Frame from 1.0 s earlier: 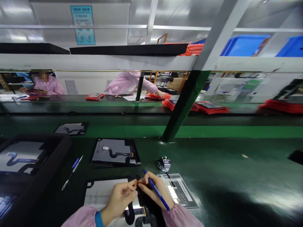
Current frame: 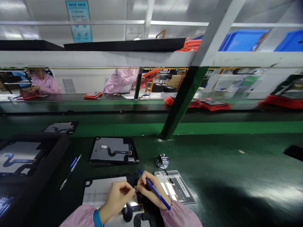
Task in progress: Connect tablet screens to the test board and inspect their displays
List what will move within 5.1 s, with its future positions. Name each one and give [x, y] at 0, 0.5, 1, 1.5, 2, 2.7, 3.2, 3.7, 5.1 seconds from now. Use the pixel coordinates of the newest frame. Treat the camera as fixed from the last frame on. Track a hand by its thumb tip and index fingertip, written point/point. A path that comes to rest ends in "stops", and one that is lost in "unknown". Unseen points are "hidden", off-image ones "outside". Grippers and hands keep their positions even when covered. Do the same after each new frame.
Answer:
tablet screen: [114, 202] [114, 202] [114, 201] [114, 201] [114, 201] [116, 206] hidden hidden [109, 172]
blue pen: [155, 189] [155, 192] [155, 194] [154, 195] [155, 195] [155, 192] [177, 187] [176, 187] [143, 190]
orange flex cable: [137, 189] [136, 189] [135, 190] [135, 190] [135, 189] [139, 185] [144, 185] [144, 185] hidden
left hand: [138, 190]/[135, 196] [138, 190]/[135, 196] [137, 191]/[134, 197] [134, 191]/[133, 196] [135, 191]/[134, 198] [132, 187]/[133, 186] unknown
right hand: [136, 186]/[145, 185] [136, 187]/[146, 186] [136, 189]/[146, 188] [136, 188]/[145, 189] [137, 189]/[146, 189] [139, 192]/[149, 188] [168, 176]/[169, 180] [165, 174]/[169, 179] [130, 184]/[138, 183]

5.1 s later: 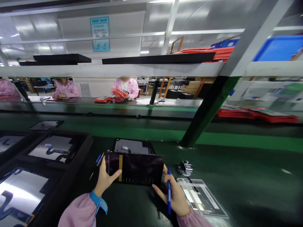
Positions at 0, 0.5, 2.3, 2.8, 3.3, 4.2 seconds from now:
blue pen: [169, 191] [175, 178] [169, 195] [171, 155] [175, 173] [185, 177]
left hand: [119, 167]/[111, 153] [109, 156]/[109, 152] [116, 173]/[115, 164] [111, 169]/[115, 165] [110, 161]/[119, 162] unknown
right hand: [155, 183]/[164, 184] [159, 166]/[169, 171] [155, 176]/[159, 188] [150, 151]/[164, 151] [160, 157]/[171, 165] [171, 160]/[174, 166]

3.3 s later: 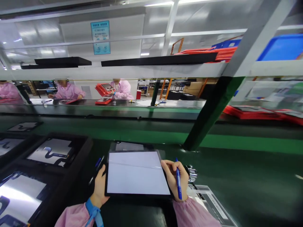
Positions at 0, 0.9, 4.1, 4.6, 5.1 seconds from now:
tablet screen: [137, 173] [139, 176] hidden [150, 224] [144, 219]
blue pen: [178, 179] [189, 184] [205, 202] outside outside
right hand: [162, 161]/[174, 171] [174, 165]/[177, 171] [194, 187]/[197, 192] [187, 221]/outside [196, 211]/[183, 213]

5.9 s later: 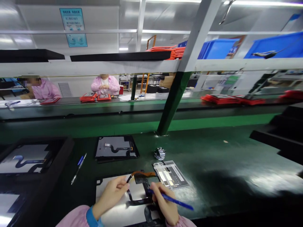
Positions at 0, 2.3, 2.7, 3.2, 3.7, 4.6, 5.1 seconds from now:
tablet screen: [127, 202] [65, 130] stops
tablet screen: [116, 147] [121, 146] [124, 168] [124, 184] [123, 177] stops
blue pen: [171, 199] [170, 164] [174, 173] [157, 171] [155, 172] stops
orange flex cable: [144, 174] [160, 164] [157, 166] [141, 169] [139, 170] stops
left hand: [130, 185]/[129, 178] [118, 143]/[115, 136] [124, 169]/[119, 152] [119, 210]/[125, 200] [115, 192]/[118, 187] [137, 173]/[132, 178] [135, 171]/[132, 179]
right hand: [154, 181]/[152, 191] [160, 159]/[167, 168] [155, 162]/[161, 168] [145, 172]/[145, 167] [138, 169]/[144, 168] [137, 167]/[145, 169] [142, 172]/[148, 173]

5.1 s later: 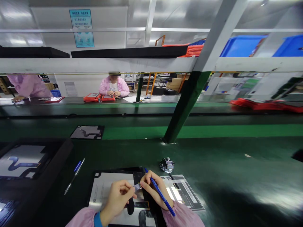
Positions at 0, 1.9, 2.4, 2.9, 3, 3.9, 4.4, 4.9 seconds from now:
tablet screen: [122, 198] [118, 200] [119, 199] [114, 191] [117, 183] [118, 156] [118, 155] [119, 160]
blue pen: [160, 192] [158, 198] [187, 199] [179, 191] [178, 191] [144, 165] [143, 166] [150, 171]
left hand: [137, 186]/[133, 194] [138, 187]/[137, 197] outside/[112, 215] [91, 206]/[100, 198] [94, 195]/[101, 188] [95, 152]/[93, 146] [104, 160]/[99, 153] [100, 158]/[96, 148]
right hand: [145, 188]/[153, 189] [142, 183]/[150, 188] [176, 183]/[179, 188] [173, 178]/[171, 181] [173, 177]/[171, 181] [138, 154]/[141, 158] [136, 160]/[141, 163] [138, 161]/[147, 163]

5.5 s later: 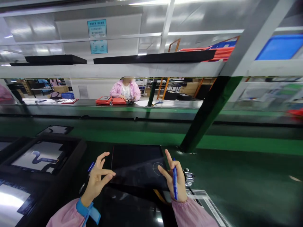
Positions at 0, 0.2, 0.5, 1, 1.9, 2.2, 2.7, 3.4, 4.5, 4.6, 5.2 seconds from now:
tablet screen: [138, 166] [141, 164] [135, 167] [129, 165] [135, 168] [137, 173] [140, 176] [136, 172] [132, 168] stops
blue pen: [175, 180] [180, 182] [181, 184] [176, 205] [176, 181] [182, 184] [192, 190] [129, 198] [183, 190] stops
left hand: [110, 171]/[114, 175] [112, 175]/[114, 170] [113, 170]/[114, 162] [113, 171]/[111, 162] [105, 159]/[117, 162] unknown
right hand: [159, 165]/[172, 171] [163, 164]/[175, 171] [160, 167]/[172, 173] [161, 184]/[163, 200] [158, 160]/[170, 168] [169, 162]/[179, 172] [177, 165]/[189, 176] [131, 180]/[123, 186] [163, 174]/[172, 176] [162, 174]/[172, 175] [163, 180]/[168, 172]

